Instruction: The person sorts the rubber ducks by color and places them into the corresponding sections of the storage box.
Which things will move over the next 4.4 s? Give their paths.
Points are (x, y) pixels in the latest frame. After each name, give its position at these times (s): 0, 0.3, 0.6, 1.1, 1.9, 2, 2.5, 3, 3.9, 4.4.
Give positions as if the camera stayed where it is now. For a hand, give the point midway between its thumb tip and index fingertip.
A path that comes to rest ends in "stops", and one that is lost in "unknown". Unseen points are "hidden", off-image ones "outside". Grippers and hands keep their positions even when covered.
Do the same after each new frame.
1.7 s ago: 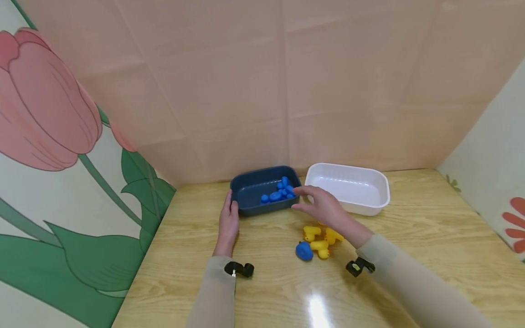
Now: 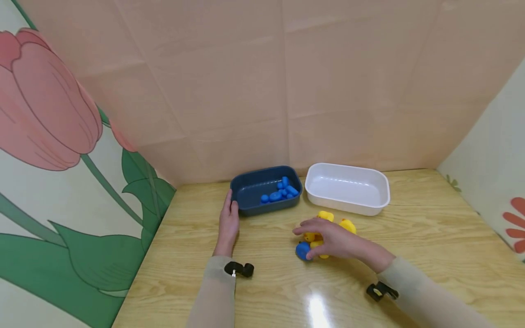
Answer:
blue rubber duck: (303, 251) (303, 251) (303, 251) (304, 251) (299, 227) (298, 221) (292, 200) (288, 190) (279, 185) (250, 187)
right hand: (309, 245) (310, 247) (311, 250) (311, 252) (307, 228) (305, 223) (300, 200) (296, 190) (288, 184) (291, 183)

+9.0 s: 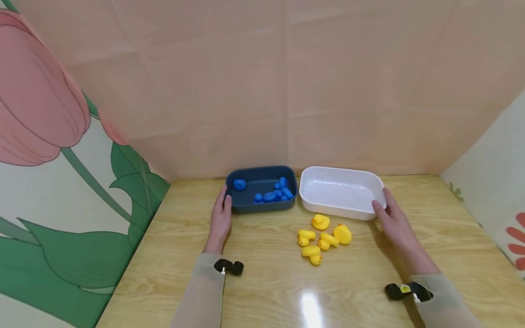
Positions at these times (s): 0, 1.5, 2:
left hand: (236, 190) (234, 193) (267, 204)
right hand: (390, 193) (379, 191) (382, 192)

